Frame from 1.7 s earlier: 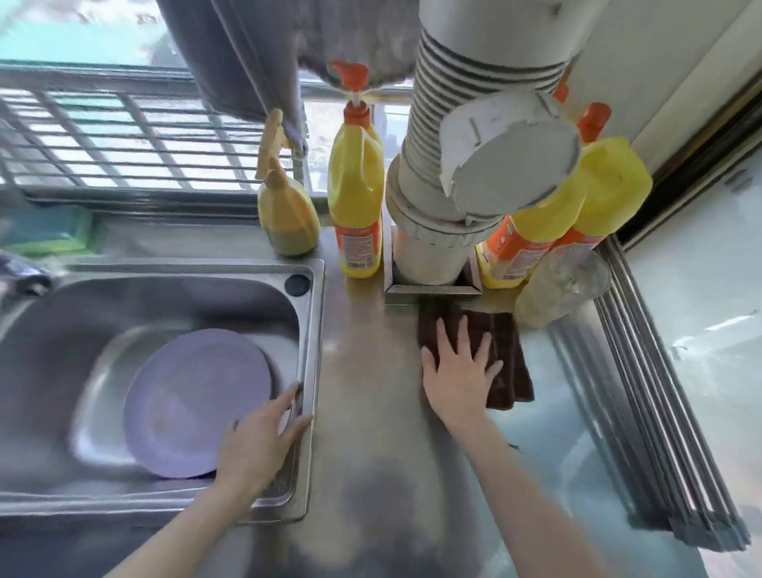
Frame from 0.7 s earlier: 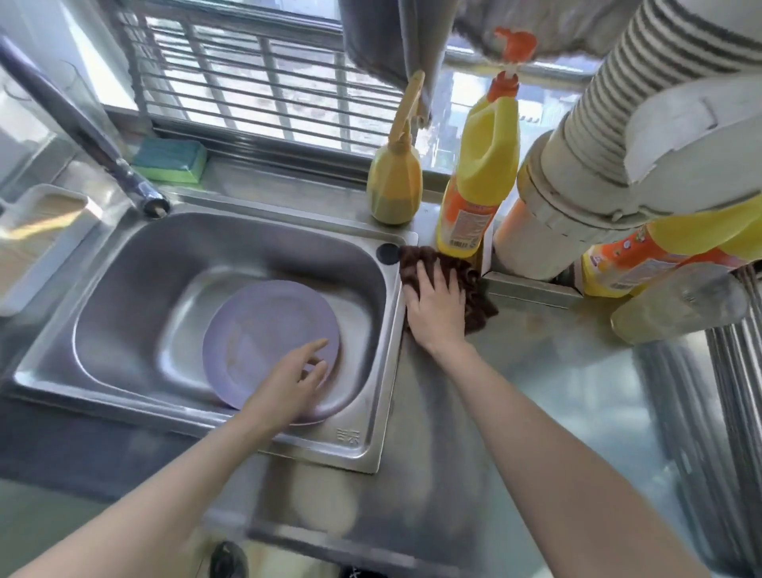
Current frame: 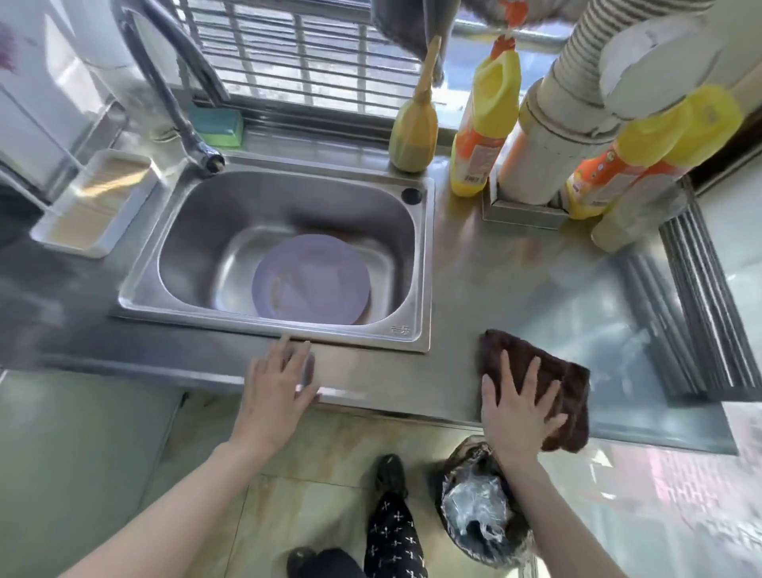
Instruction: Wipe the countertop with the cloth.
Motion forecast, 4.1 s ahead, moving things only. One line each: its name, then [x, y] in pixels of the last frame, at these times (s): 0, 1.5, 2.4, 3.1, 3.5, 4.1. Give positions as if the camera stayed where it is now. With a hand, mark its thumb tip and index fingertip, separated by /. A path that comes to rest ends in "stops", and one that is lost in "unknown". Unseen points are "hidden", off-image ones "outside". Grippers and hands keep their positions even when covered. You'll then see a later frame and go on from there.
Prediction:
dark brown cloth: [536, 389] [318, 340] [120, 268] outside outside outside
left hand: [318, 380]/[306, 339] [152, 337]/[141, 312] [32, 355]/outside outside outside outside
right hand: [486, 377]/[504, 350] [273, 353]/[288, 325] [101, 289]/[107, 272] outside outside outside

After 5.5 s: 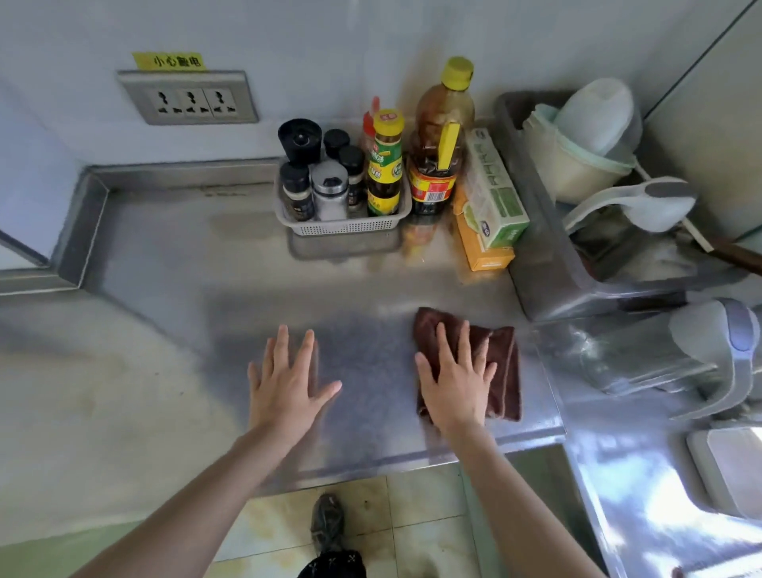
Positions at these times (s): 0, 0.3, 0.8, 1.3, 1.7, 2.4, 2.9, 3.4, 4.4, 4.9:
dark brown cloth: [467, 365] [458, 332] [441, 283] [432, 273] [433, 247] [341, 312] [362, 348] [384, 408] [257, 380] [189, 368]
left hand: [341, 375]/[308, 325] [336, 336]/[310, 285] [346, 330]/[324, 281] [346, 331]/[324, 281] [345, 332]/[323, 280] [249, 373]/[212, 324] [220, 430]/[191, 361] [200, 488]/[179, 408] [88, 485]/[12, 424] [64, 477]/[1, 405]
right hand: [419, 354]/[437, 323] [420, 318]/[436, 292] [415, 265]/[429, 244] [398, 264]/[408, 241] [421, 229]/[436, 207] [310, 320]/[310, 295] [329, 344]/[338, 315] [349, 402]/[365, 365] [222, 378]/[232, 342] [153, 365]/[170, 330]

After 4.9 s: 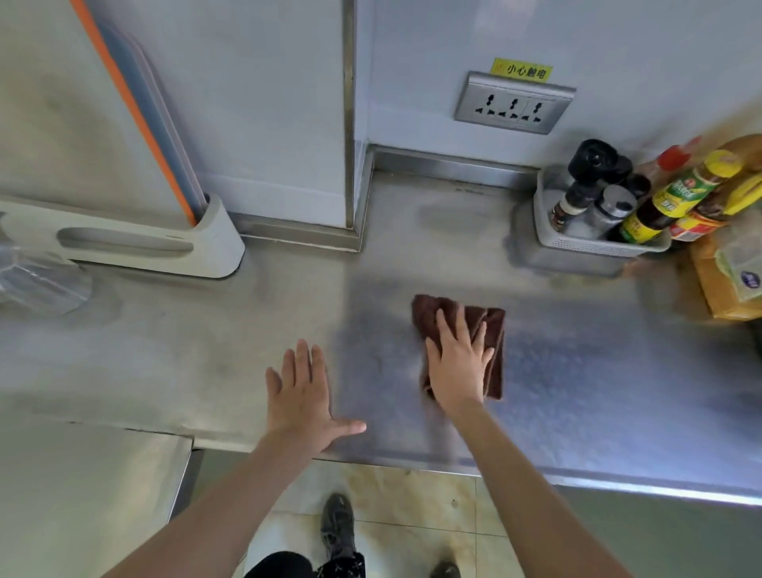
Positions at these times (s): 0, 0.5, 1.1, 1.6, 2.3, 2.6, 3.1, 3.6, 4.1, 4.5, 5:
dark brown cloth: [460, 347] [412, 365] [458, 294] [469, 224] [414, 210] [440, 200] [410, 254] [352, 335] [297, 378] [318, 356] [263, 322]
left hand: [367, 417]/[314, 340] [352, 383]/[318, 316] [384, 300]/[355, 259] [388, 272]/[322, 256] [376, 291]/[324, 247] [376, 289]/[324, 245] [336, 326]/[289, 287] [269, 410]/[196, 372] [182, 463]/[98, 446] [176, 462]/[100, 445] [137, 423]/[50, 409]
right hand: [429, 337]/[440, 307] [378, 367]/[381, 332] [437, 292]/[431, 264] [454, 218]/[449, 196] [394, 210]/[391, 187] [422, 196]/[421, 175] [386, 260]/[376, 237] [328, 352]/[313, 318] [272, 395]/[257, 362] [292, 360]/[293, 322] [239, 333]/[229, 300]

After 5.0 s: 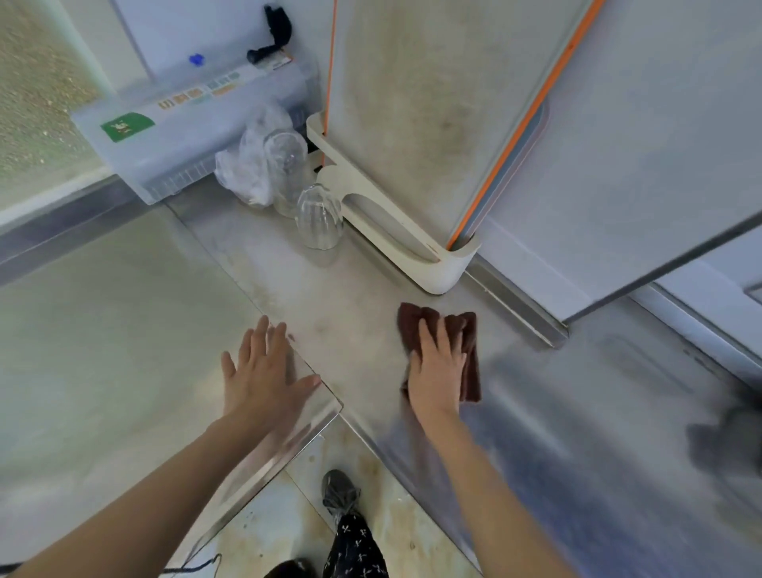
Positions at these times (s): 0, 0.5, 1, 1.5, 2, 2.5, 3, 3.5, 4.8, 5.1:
dark brown cloth: [441, 352] [314, 348] [274, 307] [201, 220] [222, 321] [144, 230] [105, 255] [160, 293] [240, 449] [194, 508]
left hand: [320, 367]/[279, 314] [253, 374]/[189, 327] [172, 361]/[103, 325] [169, 360]/[93, 328] [167, 367]/[101, 332] [91, 355]/[7, 338] [49, 388]/outside outside [74, 536]/[32, 489] outside
right hand: [418, 347]/[425, 315] [298, 363]/[288, 331] [250, 326]/[240, 301] [178, 225]/[159, 203] [214, 350]/[181, 334] [104, 241]/[98, 215] [71, 266]/[56, 243] [130, 305]/[113, 278] [227, 460]/[203, 424] [176, 548]/[156, 492]

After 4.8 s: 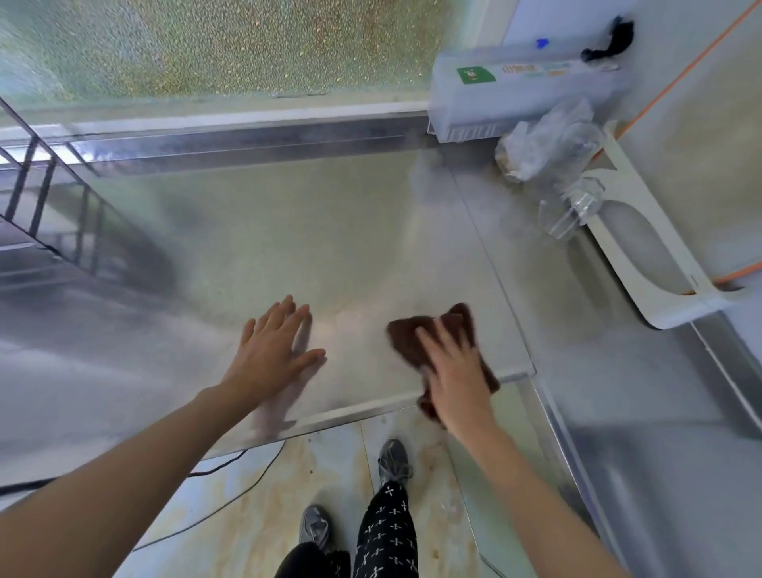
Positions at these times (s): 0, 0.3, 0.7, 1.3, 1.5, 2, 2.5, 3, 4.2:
dark brown cloth: [443, 356] [390, 379] [394, 325] [335, 267] [273, 264] [209, 211] [174, 184] [151, 217] [99, 417]
left hand: [324, 345]/[306, 299] [283, 354]/[265, 311] [225, 359]/[199, 312] [197, 312]/[167, 276] [195, 281]/[162, 251] [169, 252]/[128, 228] [100, 253]/[67, 249] [87, 300]/[31, 272] [25, 452]/outside
right hand: [428, 359]/[423, 321] [365, 401]/[371, 351] [364, 322]/[374, 290] [306, 274]/[309, 243] [258, 274]/[239, 247] [192, 224]/[171, 201] [147, 190]/[144, 165] [135, 238]/[119, 216] [80, 435]/[52, 397]

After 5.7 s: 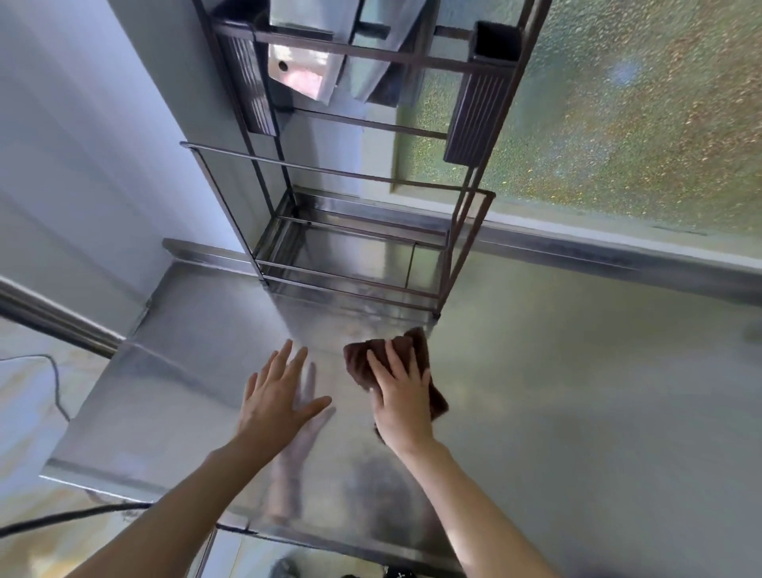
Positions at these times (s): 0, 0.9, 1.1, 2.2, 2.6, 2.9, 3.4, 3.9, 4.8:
dark brown cloth: [396, 378] [336, 397] [291, 360] [165, 389] [246, 441] [232, 471] [162, 486] [354, 526] outside
left hand: [333, 392]/[305, 340] [190, 384]/[182, 330] [173, 379]/[167, 323] [80, 413]/[103, 383] [114, 494]/[93, 394] [124, 500]/[93, 396] [138, 526]/[127, 412] [258, 545]/[273, 438] outside/[584, 518]
right hand: [375, 389]/[367, 356] [312, 394]/[325, 363] [275, 361]/[275, 331] [145, 408]/[134, 373] [223, 453]/[228, 406] [219, 490]/[208, 447] [128, 534]/[111, 485] outside/[323, 518] outside

